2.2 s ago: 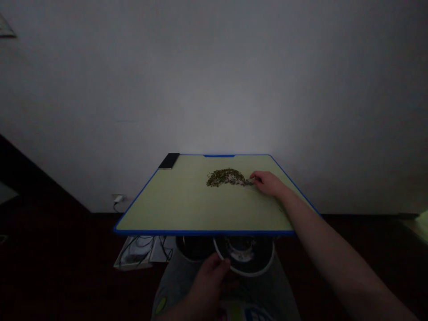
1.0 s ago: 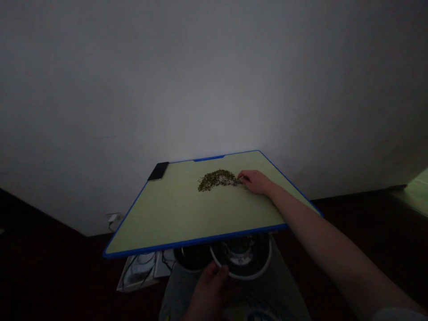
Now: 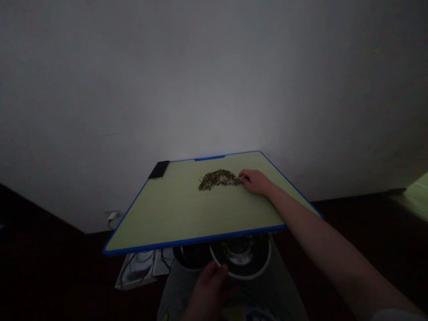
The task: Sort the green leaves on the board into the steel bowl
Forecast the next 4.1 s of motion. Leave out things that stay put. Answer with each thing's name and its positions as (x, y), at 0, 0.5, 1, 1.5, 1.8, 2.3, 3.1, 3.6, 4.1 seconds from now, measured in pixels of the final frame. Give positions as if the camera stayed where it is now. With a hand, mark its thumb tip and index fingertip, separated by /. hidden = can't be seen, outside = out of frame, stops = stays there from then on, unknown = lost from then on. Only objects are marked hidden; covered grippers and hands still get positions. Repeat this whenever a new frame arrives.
small clear plastic scraper: (241, 180) (240, 180) (239, 180) (238, 181) (240, 184) (243, 191) (243, 208) (244, 222) (243, 229)
right hand: (242, 179)/(238, 177) (241, 178)/(238, 176) (239, 178)/(236, 177) (238, 179)/(234, 178) (238, 181)/(234, 179) (242, 186)/(238, 185) (245, 206)/(242, 205) (244, 216)/(240, 215) (246, 222)/(240, 221)

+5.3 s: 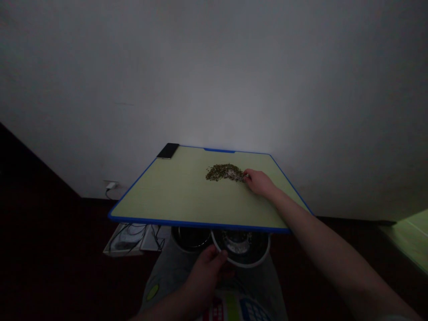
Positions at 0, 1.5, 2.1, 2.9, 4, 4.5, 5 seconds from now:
steel bowl with light rim: (241, 245) (240, 245) (234, 242) (233, 242) (225, 240) stops
small clear plastic scraper: (244, 179) (235, 189) (229, 209) (235, 222) (220, 202) (225, 219) (228, 209)
left hand: (230, 249)/(232, 248) (230, 249)/(231, 249) (227, 247)/(226, 246) (226, 247)/(227, 245) (217, 245)/(218, 243) stops
right hand: (245, 178)/(243, 176) (234, 185)/(230, 183) (230, 206)/(223, 205) (234, 218)/(228, 217) (222, 197)/(215, 195) (223, 214)/(217, 213) (233, 205)/(225, 203)

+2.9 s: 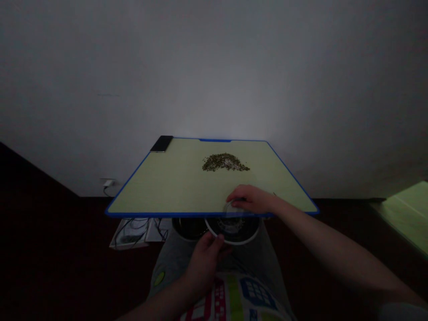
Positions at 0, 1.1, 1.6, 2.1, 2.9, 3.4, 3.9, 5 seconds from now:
steel bowl with light rim: (232, 228) (224, 227) stops
small clear plastic scraper: (233, 210) (218, 191) (223, 207) (226, 198) (232, 164) (222, 163) (229, 165) (238, 173)
left hand: (225, 233)/(226, 231) (216, 232)/(218, 230) stops
right hand: (232, 206)/(226, 205) (219, 186)/(212, 185) (221, 202)/(215, 202) (230, 194)/(223, 192) (231, 157)/(230, 157) (222, 160)/(220, 158) (229, 160)/(227, 158) (241, 175)/(238, 172)

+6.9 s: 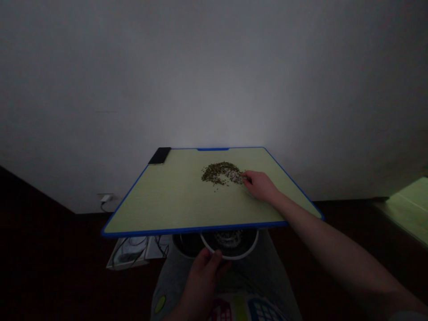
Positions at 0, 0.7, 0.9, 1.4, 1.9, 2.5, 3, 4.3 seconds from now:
small clear plastic scraper: (243, 179) (239, 177) (235, 176) (235, 177) (234, 180) (239, 185) (231, 195) (233, 204)
right hand: (244, 180)/(241, 178) (240, 176)/(235, 174) (236, 175)/(231, 173) (237, 176)/(232, 174) (236, 178)/(229, 177) (238, 182)/(231, 180) (232, 191)/(225, 190) (237, 203)/(229, 200)

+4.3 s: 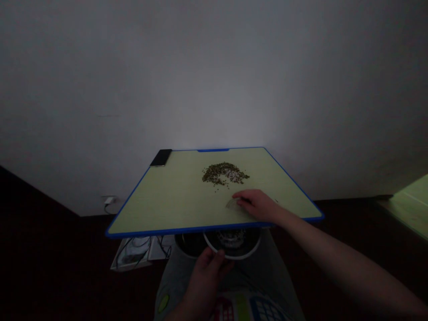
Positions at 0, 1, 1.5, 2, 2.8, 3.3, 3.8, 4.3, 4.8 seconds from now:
small clear plastic scraper: (234, 203) (234, 215) (237, 184) (237, 183) (239, 181) (237, 181) (237, 179) (236, 179) (232, 180)
right hand: (238, 203)/(230, 200) (236, 210)/(229, 208) (242, 184)/(236, 180) (238, 184)/(233, 181) (241, 183)/(237, 181) (239, 183)/(235, 182) (240, 180)/(235, 178) (238, 181)/(232, 179) (236, 180)/(229, 178)

